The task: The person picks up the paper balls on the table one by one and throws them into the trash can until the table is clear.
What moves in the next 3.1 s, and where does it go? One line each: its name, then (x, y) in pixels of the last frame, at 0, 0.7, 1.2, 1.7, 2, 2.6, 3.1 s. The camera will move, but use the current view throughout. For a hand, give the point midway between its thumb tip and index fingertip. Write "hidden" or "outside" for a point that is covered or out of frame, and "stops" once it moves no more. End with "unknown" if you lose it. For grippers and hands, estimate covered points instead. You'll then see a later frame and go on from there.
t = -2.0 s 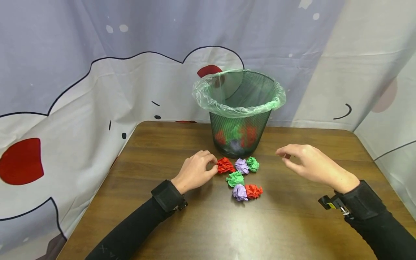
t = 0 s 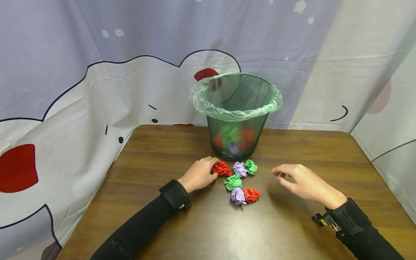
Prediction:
red crumpled paper ball: (222, 169) (222, 169) (220, 162) (220, 146) (220, 136) (222, 105) (228, 86)
left hand: (217, 167) (218, 167) (216, 160) (217, 145) (217, 135) (219, 104) (224, 86)

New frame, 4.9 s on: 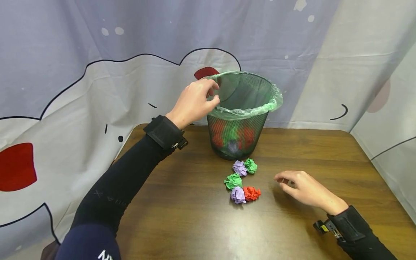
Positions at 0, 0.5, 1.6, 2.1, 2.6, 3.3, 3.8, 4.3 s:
red crumpled paper ball: (252, 194) (252, 194) (252, 194) (252, 194) (254, 195) (255, 194) (256, 194) (260, 187)
left hand: (215, 95) (212, 114) (213, 155) (214, 158) (213, 160) (214, 162) stops
right hand: (273, 180) (271, 182) (262, 188) (250, 193) (246, 195) (247, 194) (248, 194) (253, 188)

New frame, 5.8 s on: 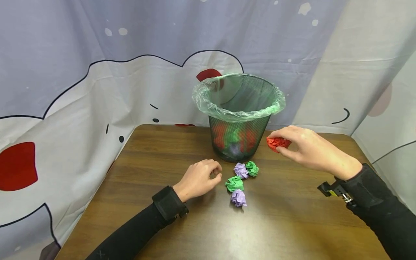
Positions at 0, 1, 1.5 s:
red crumpled paper ball: (278, 143) (283, 94) (281, 77)
right hand: (269, 145) (276, 96) (275, 78)

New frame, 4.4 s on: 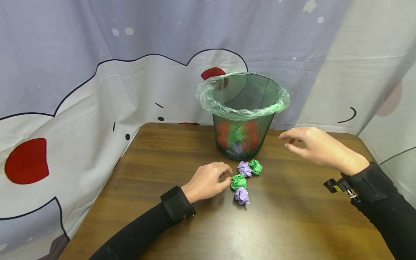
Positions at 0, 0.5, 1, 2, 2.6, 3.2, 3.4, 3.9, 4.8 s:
purple crumpled paper ball: (242, 196) (242, 196) (242, 196) (242, 197) (243, 190) (242, 168) (241, 154) (241, 130) hidden
left hand: (227, 175) (232, 178) (240, 186) (243, 197) (243, 189) (242, 166) (241, 154) (240, 130) unknown
right hand: (278, 142) (275, 157) (275, 166) (275, 171) (274, 174) (274, 176) stops

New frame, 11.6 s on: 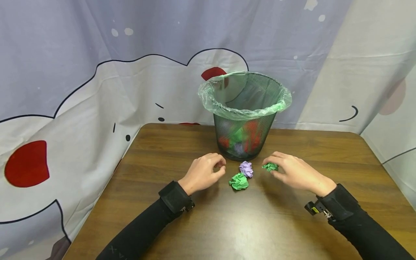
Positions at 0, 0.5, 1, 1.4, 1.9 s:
green crumpled paper ball: (270, 167) (277, 149) (282, 124) (283, 97) (278, 73)
right hand: (264, 168) (270, 150) (274, 125) (276, 99) (270, 75)

